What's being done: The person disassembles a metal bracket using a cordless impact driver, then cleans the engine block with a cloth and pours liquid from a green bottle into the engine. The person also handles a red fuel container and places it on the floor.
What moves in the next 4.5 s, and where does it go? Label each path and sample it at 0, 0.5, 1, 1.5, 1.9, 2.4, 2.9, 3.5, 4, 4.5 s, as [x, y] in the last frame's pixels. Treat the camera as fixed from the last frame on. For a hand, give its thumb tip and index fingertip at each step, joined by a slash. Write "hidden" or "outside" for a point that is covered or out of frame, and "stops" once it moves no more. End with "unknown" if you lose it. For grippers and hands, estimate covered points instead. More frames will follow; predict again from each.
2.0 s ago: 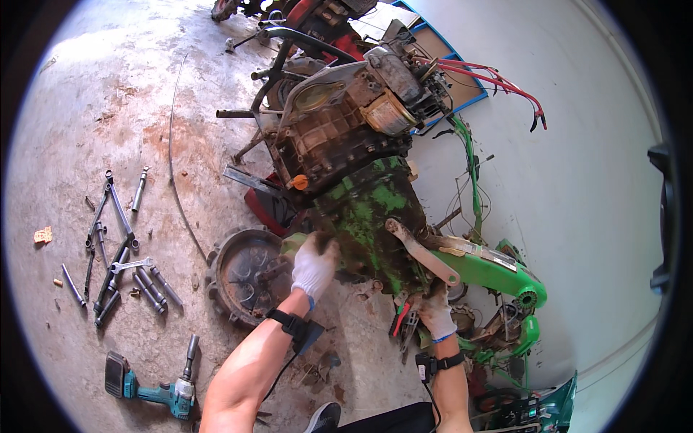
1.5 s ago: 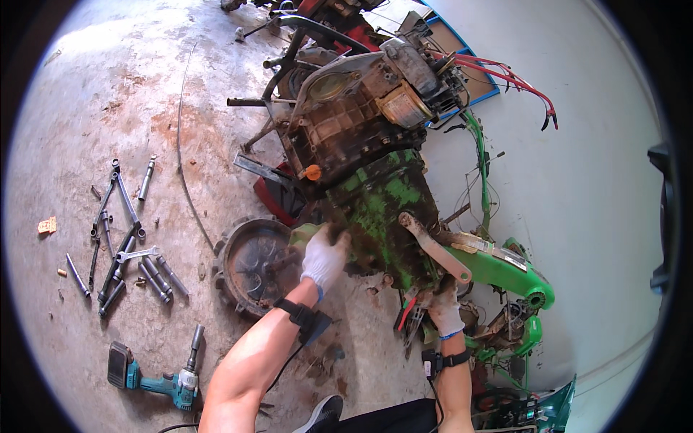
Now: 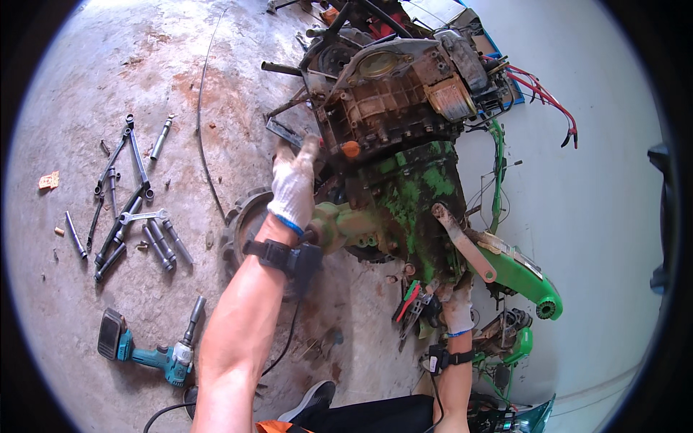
flat metal bracket: [288, 135] [310, 198] [350, 211] [297, 184] [318, 191] [344, 208] [289, 152] stops
round lugged metal wheel: [258, 233] [258, 233] [258, 233] [258, 233] [258, 233] [258, 233] [258, 233] [276, 243] stops
left hand: [310, 139]/[306, 134] [329, 187]/[313, 179] [359, 253]/[356, 212] [275, 190]/[284, 174] [301, 197]/[303, 188] [351, 230]/[356, 232] [253, 159]/[265, 162] [241, 197]/[244, 194] [265, 232]/[264, 230] [264, 241]/[260, 237]
right hand: [439, 279]/[455, 259] [440, 280]/[454, 263] [432, 285]/[442, 263] [427, 278]/[452, 250] [426, 278]/[447, 251] [429, 278]/[456, 252] [359, 317]/[359, 296] [273, 309]/[275, 285] [303, 290]/[303, 286] [385, 260]/[377, 250]

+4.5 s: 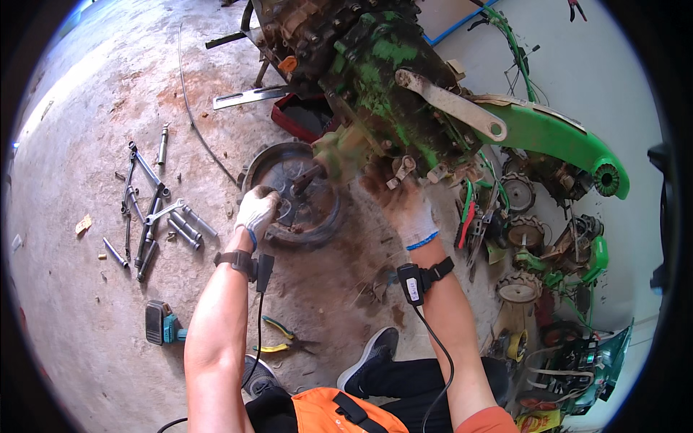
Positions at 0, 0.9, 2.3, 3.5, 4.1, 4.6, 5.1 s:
tiller engine with green gearbox and arm: [374, 54] [379, 55] [362, 50] [414, 40] [410, 18] [387, 20] [383, 27]
left hand: [278, 193]/[276, 192] [273, 189]/[274, 187] [313, 162]/[317, 164] [534, 178]/[532, 87] [545, 159]/[546, 115] [534, 164]/[548, 110] [531, 166]/[548, 113]
right hand: [400, 171]/[389, 163] [416, 157]/[402, 146] [422, 173]/[420, 169] [428, 106]/[415, 96] [391, 76]/[383, 95] [395, 83]/[392, 93] [408, 83]/[391, 75]

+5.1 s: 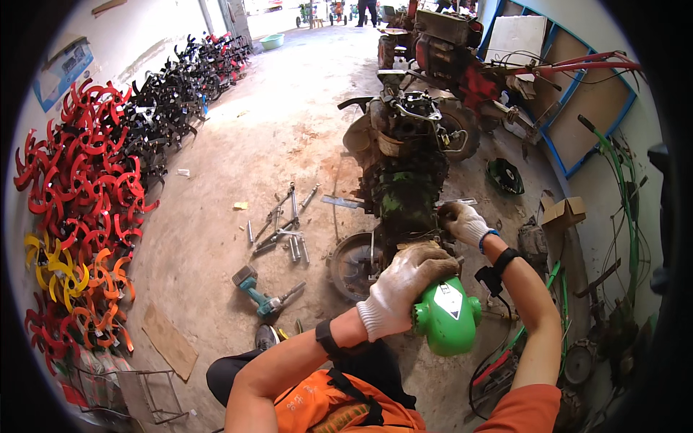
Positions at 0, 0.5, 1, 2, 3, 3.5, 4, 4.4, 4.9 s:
tiller engine with green gearbox and arm: [403, 182] [414, 182] [417, 183] [420, 180] [425, 183] [427, 181] [427, 185] [427, 185] [436, 188]
left hand: [430, 303]/[454, 264] [433, 298]/[446, 265] [436, 298]/[444, 267] [433, 296]/[438, 267] [432, 303]/[439, 267] [434, 302]/[440, 267] [413, 302]/[411, 268] [388, 292]/[386, 258] [388, 301]/[374, 264]
right hand: [446, 221]/[441, 212] [444, 221]/[435, 212] [438, 221]/[438, 217] [435, 219]/[435, 214] [438, 222]/[434, 214] [436, 221]/[433, 213] [432, 221]/[429, 209] [435, 221]/[428, 209] [450, 223]/[446, 215]

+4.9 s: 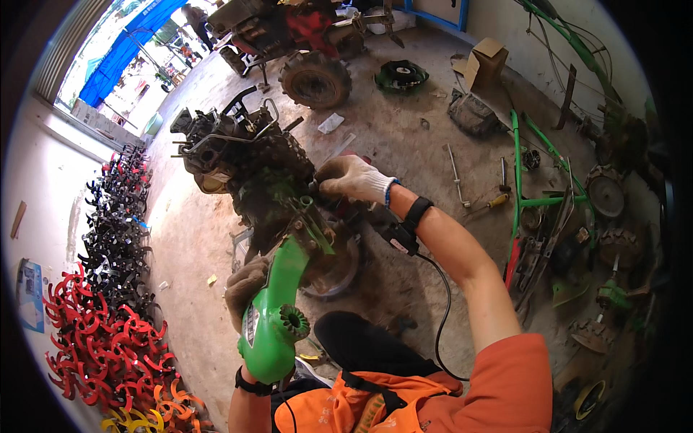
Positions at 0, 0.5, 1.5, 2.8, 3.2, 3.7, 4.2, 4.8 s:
tiller engine with green gearbox and arm: [260, 184] [264, 183] [260, 180] [269, 190] [275, 215] [272, 222] [275, 222] [285, 233]
left hand: [283, 316]/[259, 289] [271, 322]/[258, 301] [295, 298]/[266, 282] [287, 353]/[300, 358] [302, 363]/[302, 365] [305, 361]/[303, 357] [304, 356]/[305, 352] [315, 356]/[315, 348]
right hand: [323, 187]/[319, 181] [348, 203]/[343, 195] [318, 197]/[307, 191] [313, 221]/[319, 218] [344, 173]/[339, 154] [395, 229]/[398, 231] [397, 236]/[399, 236] [380, 227]/[394, 216]

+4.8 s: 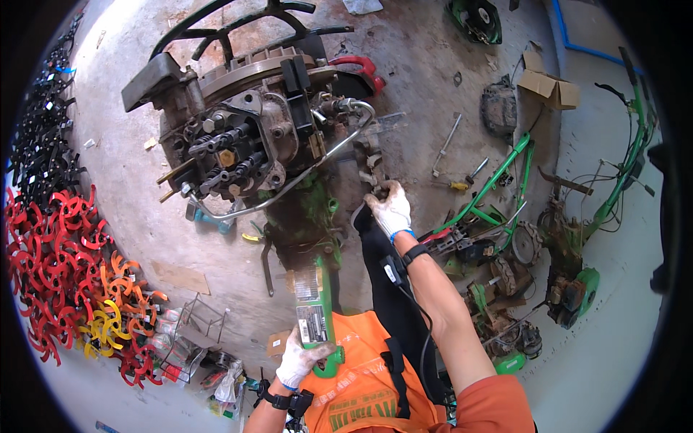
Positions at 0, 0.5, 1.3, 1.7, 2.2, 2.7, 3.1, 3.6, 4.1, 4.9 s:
tiller engine with green gearbox and arm: [276, 173] [274, 173] [276, 175] [273, 173] [272, 177] [273, 176] [280, 165] [285, 170] [285, 166] [286, 154]
left hand: [330, 345]/[319, 326] [333, 347]/[317, 332] [327, 351]/[313, 332] [324, 351]/[311, 335] [318, 351]/[305, 334] [324, 351]/[310, 334] [335, 354]/[319, 340] [344, 364]/[328, 349] [337, 371]/[318, 344] [323, 380]/[312, 366]
right hand: [369, 197]/[384, 187] [386, 130]/[381, 115] [375, 136]/[372, 134] [376, 140]/[373, 137] [374, 150]/[372, 144] [376, 148]/[373, 144] [377, 141]/[375, 140] [376, 142]/[374, 142] [373, 145]/[371, 146] [366, 148]/[365, 148]

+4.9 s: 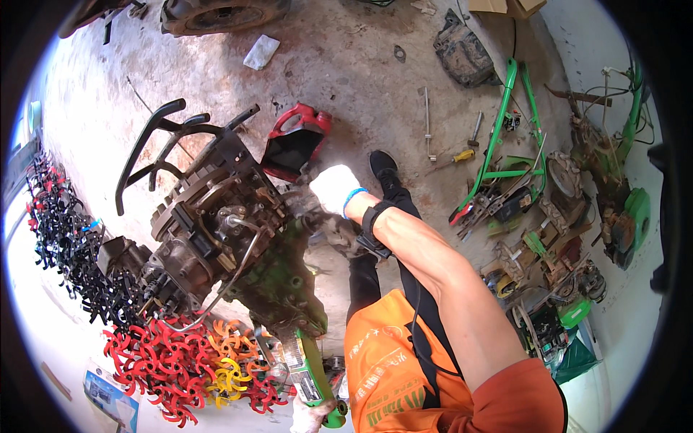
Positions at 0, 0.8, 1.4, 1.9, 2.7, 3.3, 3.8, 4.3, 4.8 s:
tiller engine with green gearbox and arm: [247, 249] [246, 249] [251, 259] [264, 263] [269, 257] [270, 257] [267, 259] [269, 254] [272, 255]
left hand: [332, 399]/[326, 389] [329, 397]/[322, 386] [331, 383]/[321, 368] [347, 375]/[342, 364] [354, 367]/[345, 355] [363, 359]/[362, 344] stops
right hand: [322, 194]/[323, 193] [322, 194]/[325, 195] [317, 195]/[321, 194] [327, 201]/[330, 200] [338, 197]/[336, 192] [377, 261]/[381, 238] [347, 322]/[352, 316] [354, 317]/[359, 313] [342, 325]/[346, 323]

